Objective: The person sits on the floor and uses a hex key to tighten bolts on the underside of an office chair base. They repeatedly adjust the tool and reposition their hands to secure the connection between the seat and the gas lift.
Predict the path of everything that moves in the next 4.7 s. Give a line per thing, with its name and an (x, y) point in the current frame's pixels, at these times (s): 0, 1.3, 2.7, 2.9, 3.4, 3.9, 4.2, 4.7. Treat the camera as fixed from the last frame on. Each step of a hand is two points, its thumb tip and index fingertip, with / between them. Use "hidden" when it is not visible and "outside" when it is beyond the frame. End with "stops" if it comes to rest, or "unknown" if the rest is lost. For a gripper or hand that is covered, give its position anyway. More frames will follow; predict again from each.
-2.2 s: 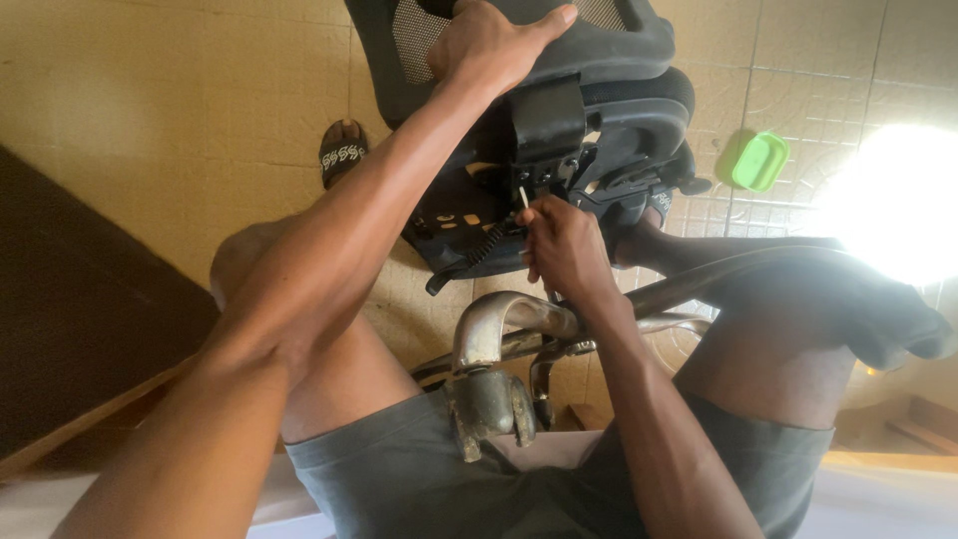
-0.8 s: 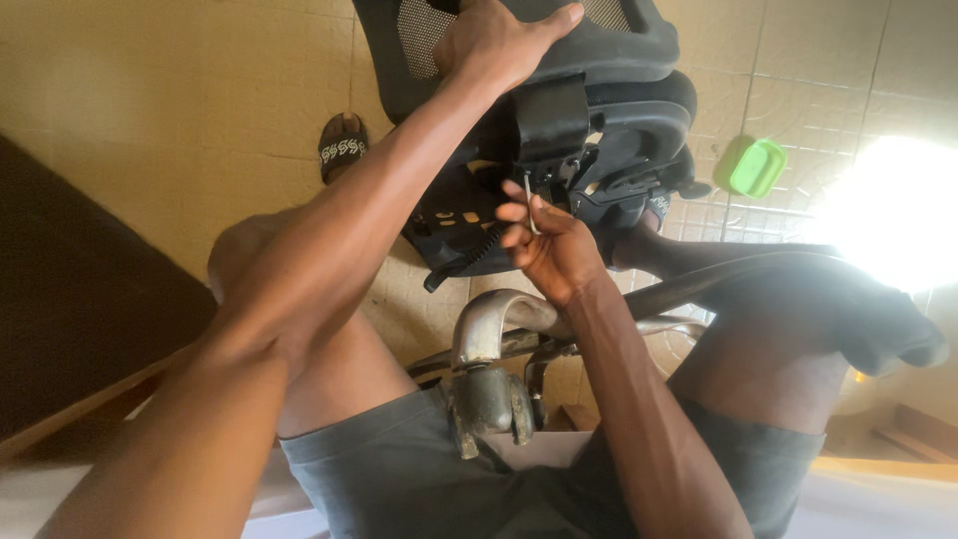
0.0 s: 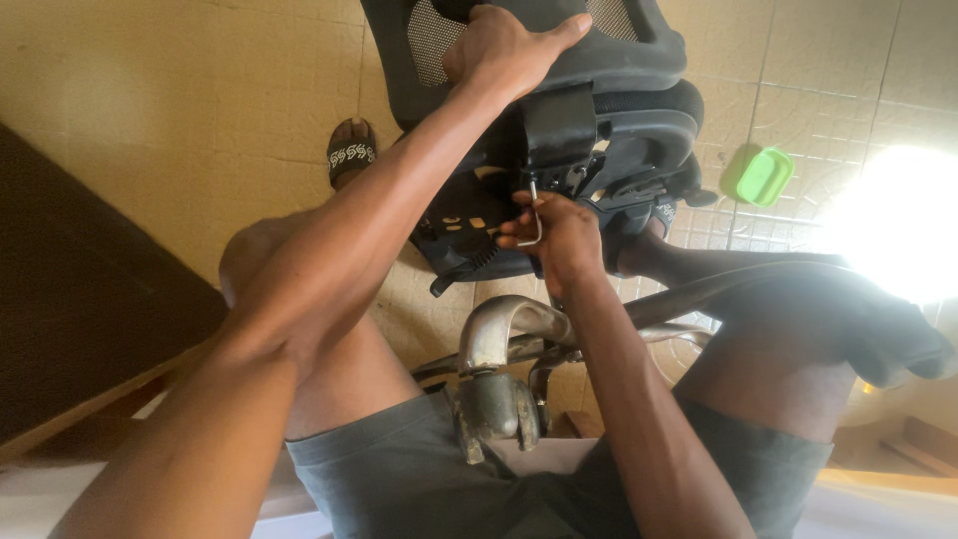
silver L-shaped hex key: (536, 219) (535, 202) (530, 208) (528, 188) (592, 179) (577, 190) hidden hidden
black mesh office chair: (560, 162) (558, 163) (553, 162) (552, 162) (543, 160) (540, 168) stops
left hand: (584, 25)/(489, 33) (583, 26)/(487, 32) (580, 27)/(482, 29) (579, 24)/(486, 31) (575, 29)/(509, 61) (574, 35)/(472, 37) (574, 34)/(479, 32) outside
right hand: (540, 201)/(523, 198) (525, 216)/(548, 245) (541, 192)/(517, 201) (522, 193)/(508, 196) (585, 185)/(580, 190) (570, 190)/(574, 199) stops

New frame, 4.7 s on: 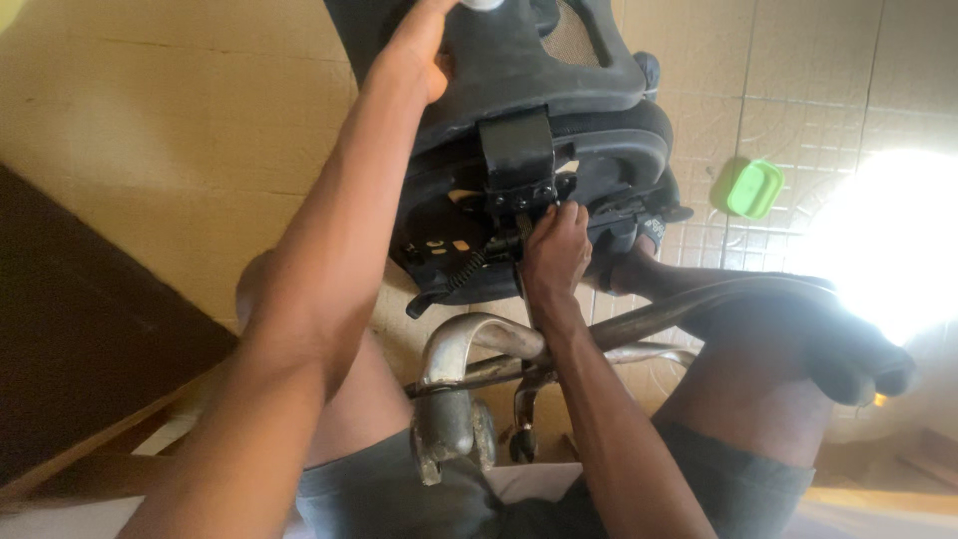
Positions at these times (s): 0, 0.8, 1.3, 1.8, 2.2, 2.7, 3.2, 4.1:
silver L-shaped hex key: hidden hidden (555, 32) (498, 30) (622, 113) (569, 218) (563, 210) (558, 202)
left hand: outside/(446, 15) (509, 24)/(463, 40) (517, 12)/(499, 37) (515, 13)/(497, 37) (518, 15)/(496, 36) (508, 15)/(488, 35) (503, 13)/(499, 30) (503, 18)/(494, 36)
right hand: (549, 206)/(554, 215) (552, 206)/(555, 212) (581, 17)/(577, 19) (502, 31)/(510, 24) (602, 113)/(602, 131) (588, 217)/(571, 211) (578, 205)/(570, 204) (584, 198)/(572, 198)

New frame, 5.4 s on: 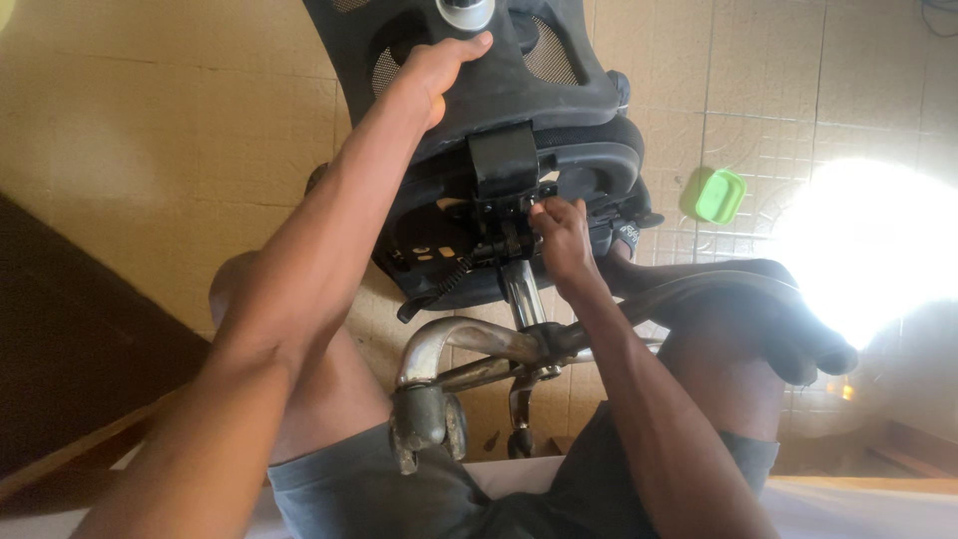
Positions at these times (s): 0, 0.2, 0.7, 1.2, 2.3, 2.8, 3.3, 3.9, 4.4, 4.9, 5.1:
silver L-shaped hex key: (533, 202) (533, 206) (535, 206) (532, 215) (495, 218) (495, 219) (493, 220) (493, 208) (492, 219) stops
left hand: (488, 40)/(461, 52) (488, 40)/(458, 52) (486, 39)/(460, 47) (487, 39)/(455, 51) (494, 34)/(472, 46) (494, 34)/(472, 48) (494, 35)/(471, 49) (494, 32)/(476, 46) (493, 33)/(481, 46) (492, 35)/(488, 49) (493, 36)/(478, 55)
right hand: (535, 207)/(536, 229) (538, 211)/(531, 217) (544, 217)/(537, 215) (535, 214)/(536, 231) (497, 227)/(501, 230) (511, 223)/(501, 222) (496, 224)/(495, 238) (499, 218)/(500, 222) (505, 228)/(500, 234) (502, 230)/(501, 235) (497, 230)/(499, 232)

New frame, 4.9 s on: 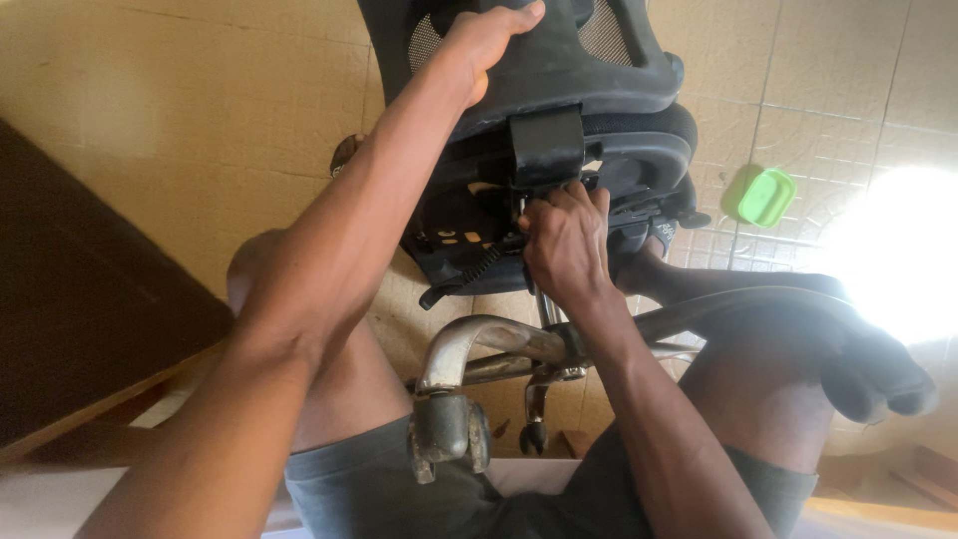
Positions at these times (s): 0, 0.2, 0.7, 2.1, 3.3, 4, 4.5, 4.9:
left hand: (539, 10)/(532, 25) (540, 12)/(521, 31) (541, 13)/(522, 27) (540, 10)/(528, 20) (542, 12)/(509, 28) (544, 15)/(512, 32) (546, 12)/(511, 29) (543, 12)/(522, 26)
right hand: (532, 219)/(531, 224) (528, 219)/(529, 222) (526, 217)/(532, 223) (523, 239)/(542, 217) (535, 224)/(551, 225) (523, 211)/(534, 226) (519, 214)/(528, 224) (523, 218)/(514, 230)

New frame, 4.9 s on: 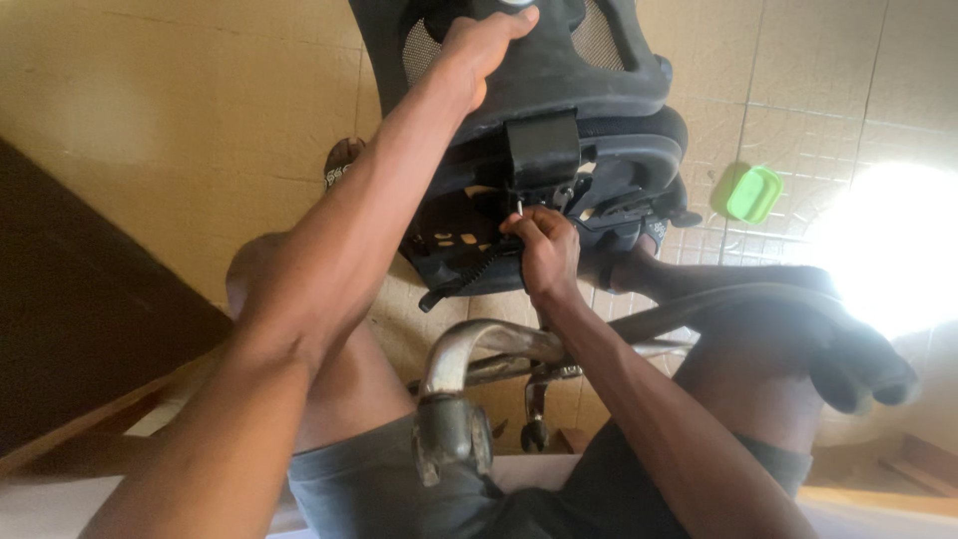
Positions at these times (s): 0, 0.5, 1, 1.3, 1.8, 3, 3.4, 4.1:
silver L-shaped hex key: (519, 210) (523, 209) (524, 210) (523, 209) (520, 212) (519, 217) (516, 229) (538, 209)
right hand: (520, 220)/(511, 232) (524, 209)/(517, 228) (522, 212)/(519, 226) (520, 215)/(520, 224) (517, 215)/(512, 234) (520, 230)/(513, 230) (520, 241)/(511, 244) (547, 218)/(543, 217)

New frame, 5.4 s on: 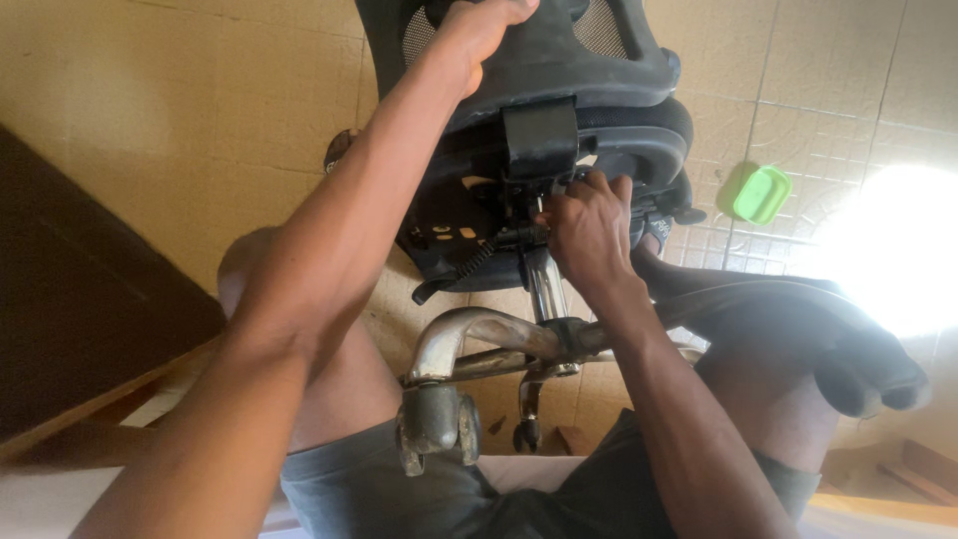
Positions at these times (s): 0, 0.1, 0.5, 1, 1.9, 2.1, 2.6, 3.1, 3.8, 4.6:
silver L-shaped hex key: (540, 205) (543, 207) (544, 207) (543, 205) (542, 204) (541, 206) (543, 210) (552, 211) (527, 229) (519, 218)
right hand: (542, 214)/(549, 216) (547, 213)/(548, 219) (542, 213)/(548, 220) (538, 216)/(555, 205) (551, 215)/(550, 214) (547, 213)/(553, 210) (546, 216)/(552, 216) (564, 206)/(561, 226) (551, 204)/(533, 222) (548, 203)/(531, 212)

